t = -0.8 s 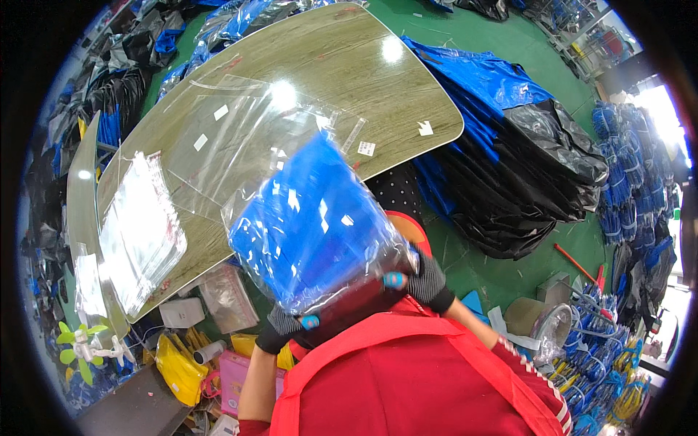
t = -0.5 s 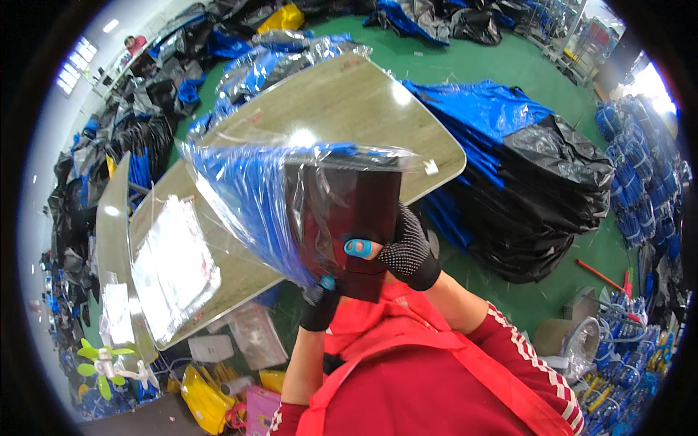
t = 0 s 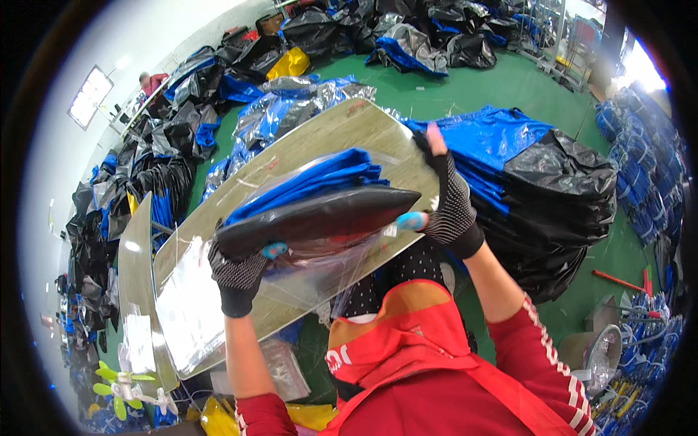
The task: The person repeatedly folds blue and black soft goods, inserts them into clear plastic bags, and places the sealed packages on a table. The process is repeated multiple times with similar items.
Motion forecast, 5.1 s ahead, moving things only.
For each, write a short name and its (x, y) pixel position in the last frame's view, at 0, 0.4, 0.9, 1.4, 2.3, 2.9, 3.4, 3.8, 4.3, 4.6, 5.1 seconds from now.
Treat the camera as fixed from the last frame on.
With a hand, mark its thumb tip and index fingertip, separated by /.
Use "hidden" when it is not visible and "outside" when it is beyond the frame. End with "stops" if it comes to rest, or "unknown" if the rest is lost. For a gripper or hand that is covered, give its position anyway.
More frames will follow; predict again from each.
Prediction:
folded blue and black tarp bag: (311, 216) (311, 216) (290, 182) (348, 312) (356, 299) (354, 298) (360, 297) (357, 297) (367, 304) (335, 228) hidden
clear plastic packaging bag: (314, 240) (313, 236) (283, 189) (337, 284) (348, 279) (349, 284) (353, 280) (356, 294) (364, 299) (332, 221) hidden
large blue and black tarp bag with straps: (518, 155) (518, 155) (518, 155) (518, 155) (518, 155) (518, 155) (518, 155) (518, 155) (518, 155) (493, 136) (363, 227)
left hand: (280, 250)/(254, 221) (246, 222)/(245, 211) (176, 176)/(186, 165) (216, 227)/(238, 220) (274, 244)/(282, 238) (285, 243)/(289, 239) (264, 245)/(277, 244) (286, 299)/(292, 289) (329, 314)/(310, 300) (266, 226)/(277, 218) (218, 204)/(227, 193)
right hand: (390, 208)/(408, 140) (376, 176)/(371, 165) (343, 82)/(339, 71) (390, 137)/(380, 133) (290, 207)/(291, 204) (298, 238)/(296, 228) (387, 148)/(388, 149) (418, 240)/(400, 236) (459, 185)/(460, 166) (494, 92)/(498, 89) (424, 371)/(402, 365)

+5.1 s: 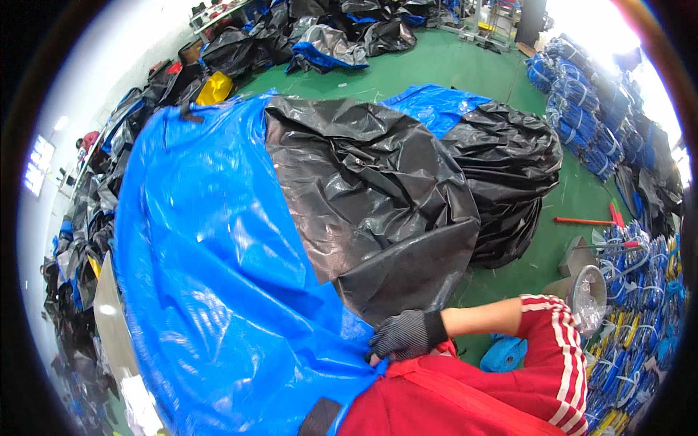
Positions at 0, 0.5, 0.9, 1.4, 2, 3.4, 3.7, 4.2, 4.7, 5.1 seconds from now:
large blue and black tarp bag with straps: (300, 240) (283, 277) (279, 265) (279, 262) (283, 247) (285, 272) (289, 282) (304, 280) (312, 273) (311, 263)
left hand: (166, 252)/(173, 238) (182, 323)/(185, 323) (184, 337)/(174, 335) (294, 289)/(281, 260) (338, 213)/(324, 180) (275, 298)/(255, 273) (268, 306)/(250, 284) (204, 380)/(216, 365) (207, 364)/(187, 350) (314, 303)/(303, 282)
right hand: (397, 363)/(373, 363) (361, 153)/(376, 137) (397, 130)/(397, 127) (327, 146)/(328, 123) (393, 154)/(411, 140) (386, 257)/(360, 247) (386, 256)/(367, 258) (412, 253)/(394, 247) (338, 237)/(323, 209) (350, 195)/(345, 170)

